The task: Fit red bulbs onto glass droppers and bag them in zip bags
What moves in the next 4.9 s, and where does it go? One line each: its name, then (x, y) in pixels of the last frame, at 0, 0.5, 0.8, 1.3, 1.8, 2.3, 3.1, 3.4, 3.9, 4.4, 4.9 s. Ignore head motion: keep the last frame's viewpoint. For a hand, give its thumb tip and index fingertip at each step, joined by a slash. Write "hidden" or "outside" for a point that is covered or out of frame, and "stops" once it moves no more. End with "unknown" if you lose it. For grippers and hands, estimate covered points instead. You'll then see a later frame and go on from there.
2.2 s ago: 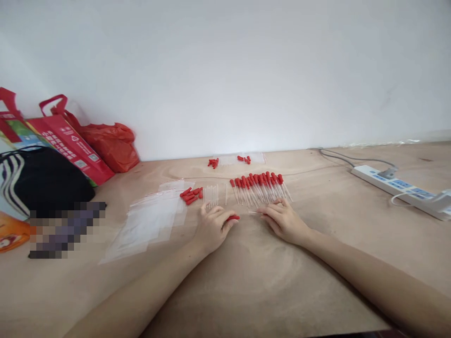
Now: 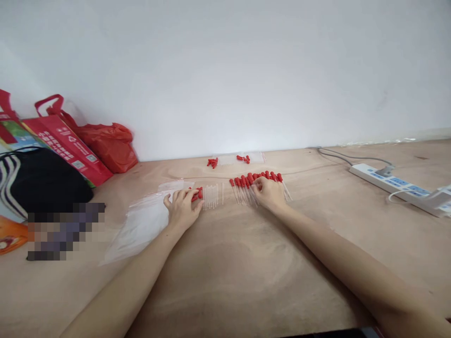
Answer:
red rubber bulb: hidden hidden hidden (206, 199) (234, 216) (235, 218) (235, 224) (237, 223) (231, 184) hidden hidden
left hand: (201, 200)/(199, 193) (195, 199)/(195, 197) (191, 197)/(193, 196) (206, 200)/(208, 194) (233, 217)/(236, 217) (235, 219)/(238, 220) (238, 225)/(239, 228) (237, 223)/(239, 225) (194, 197)/(193, 193) (198, 201)/(189, 202) (192, 200)/(190, 199)
right hand: (255, 186)/(255, 184) (245, 184)/(247, 186) (225, 190)/(229, 192) (227, 190)/(230, 191) (258, 219)/(249, 214) (256, 219)/(245, 216) (251, 223)/(248, 226) (246, 224)/(245, 226) (235, 194)/(234, 189) (223, 189)/(225, 189) (217, 193)/(217, 193)

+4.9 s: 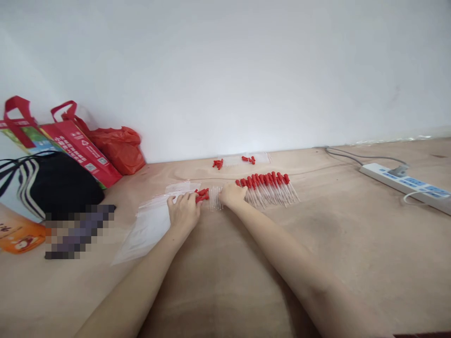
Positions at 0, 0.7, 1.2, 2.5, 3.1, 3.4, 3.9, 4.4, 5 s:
red rubber bulb: hidden (242, 218) (240, 218) (238, 216) (237, 182) (233, 183) stops
glass dropper tube: hidden (260, 214) (251, 217) (247, 217) hidden hidden hidden (235, 196) (235, 196)
red rubber bulb: hidden hidden hidden hidden hidden hidden hidden (230, 212) (245, 221)
glass dropper tube: hidden hidden hidden hidden hidden hidden hidden (252, 203) (255, 220)
left hand: (199, 201)/(197, 200) (241, 220)/(243, 216) (241, 222)/(243, 220) (240, 218)/(240, 216) (205, 200)/(202, 196) (206, 198)/(208, 196) (205, 197)/(204, 192) (231, 213)/(232, 212) (247, 223)/(249, 224)
right hand: (223, 193)/(223, 194) (273, 218)/(258, 212) (262, 222)/(251, 218) (250, 219)/(247, 220) (233, 188)/(236, 188) (232, 188)/(233, 190) (223, 197)/(222, 198) (260, 206)/(254, 205) (269, 225)/(255, 220)

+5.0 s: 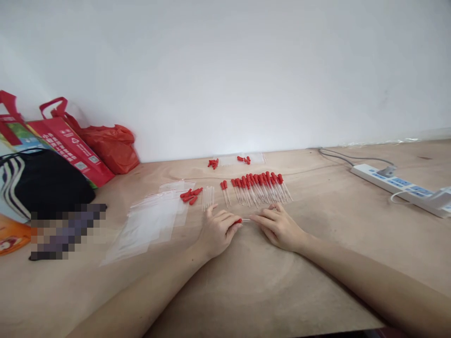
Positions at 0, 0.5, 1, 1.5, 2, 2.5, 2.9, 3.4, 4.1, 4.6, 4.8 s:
red rubber bulb: (238, 221) (240, 229) (237, 230) (232, 199) hidden hidden hidden hidden hidden hidden hidden
glass dropper tube: (247, 220) (248, 226) (246, 228) (241, 206) hidden hidden hidden hidden hidden hidden hidden
red rubber bulb: hidden hidden hidden hidden hidden hidden hidden (231, 215) (237, 223) (238, 226) (235, 227)
glass dropper tube: hidden hidden hidden hidden hidden hidden hidden (248, 208) (247, 221) (246, 225) (245, 226)
left hand: (240, 223)/(242, 224) (242, 229)/(241, 232) (243, 230)/(240, 233) (217, 207)/(215, 201) (196, 202)/(195, 200) (192, 198)/(195, 194) (195, 198)/(195, 197) (229, 217)/(233, 216) (239, 224)/(241, 225) (240, 228)/(241, 230) (241, 228)/(240, 230)
right hand: (262, 224)/(248, 220) (258, 223)/(251, 224) (250, 227)/(251, 231) (244, 209)/(243, 210) (229, 186)/(232, 187) (212, 193)/(217, 196) (209, 194)/(212, 197) (255, 211)/(250, 210) (254, 224)/(248, 223) (255, 223)/(249, 226) (252, 225)/(250, 228)

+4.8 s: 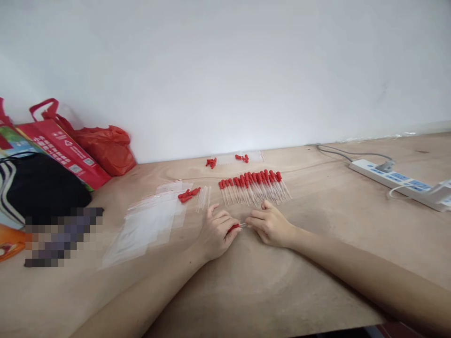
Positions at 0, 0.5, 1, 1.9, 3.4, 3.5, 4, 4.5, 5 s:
red rubber bulb: hidden hidden hidden hidden (202, 198) (205, 201) (227, 210) (234, 211) (235, 213)
left hand: (240, 228)/(239, 230) (239, 224)/(238, 224) (192, 199)/(191, 197) (203, 197)/(205, 191) (205, 204)/(203, 194) (208, 208)/(207, 199) (231, 213)/(226, 208) (234, 215)/(240, 209) (236, 215)/(239, 213)
right hand: (250, 224)/(249, 227) (247, 225)/(245, 225) (241, 191)/(239, 187) (255, 200)/(255, 202) (222, 198)/(223, 199) (222, 198)/(223, 200) (261, 208)/(250, 204) (260, 211)/(251, 208) (258, 212)/(251, 212)

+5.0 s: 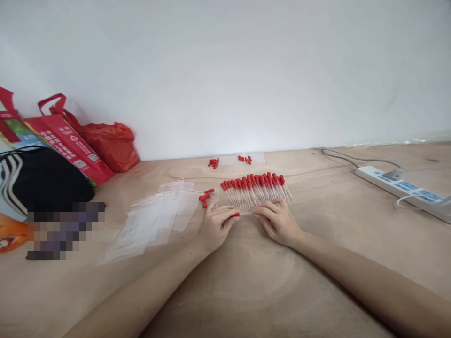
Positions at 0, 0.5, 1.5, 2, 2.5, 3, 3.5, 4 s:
red rubber bulb: (236, 215) (239, 223) (239, 224) (239, 224) (242, 178) hidden hidden hidden
glass dropper tube: (247, 214) (247, 220) (246, 219) (244, 223) hidden hidden hidden hidden
red rubber bulb: hidden hidden hidden hidden hidden hidden (209, 188) (229, 210)
left hand: (238, 217)/(241, 215) (241, 224)/(243, 227) (235, 220)/(245, 215) (240, 224)/(242, 222) (209, 201)/(205, 195) (203, 193)/(205, 191) (212, 190)/(214, 189) (223, 215)/(225, 214)
right hand: (260, 216)/(252, 215) (264, 217)/(251, 219) (249, 220)/(246, 221) (246, 224)/(247, 227) (246, 187)/(247, 183) (226, 193)/(230, 196) (214, 198)/(218, 199) (251, 200)/(248, 200)

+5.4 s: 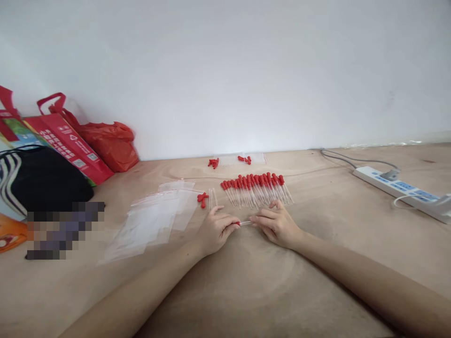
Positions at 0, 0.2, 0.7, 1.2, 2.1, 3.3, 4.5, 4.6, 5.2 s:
red rubber bulb: hidden hidden hidden hidden (202, 195) (230, 213) (237, 224) (238, 226) (264, 182)
glass dropper tube: hidden hidden hidden hidden hidden (248, 211) (247, 222) (247, 224) (272, 189)
left hand: (238, 224)/(240, 227) (239, 227)/(240, 230) (240, 228)/(239, 230) (235, 217)/(236, 217) (202, 197)/(205, 195) (234, 214)/(235, 216) (241, 226)/(240, 228) (242, 227)/(240, 230) (221, 206)/(217, 194)
right hand: (258, 223)/(250, 223) (257, 224)/(251, 225) (252, 226)/(250, 228) (246, 221)/(244, 223) (225, 192)/(227, 190) (262, 215)/(254, 214) (259, 222)/(250, 224) (256, 224)/(251, 226) (272, 193)/(269, 192)

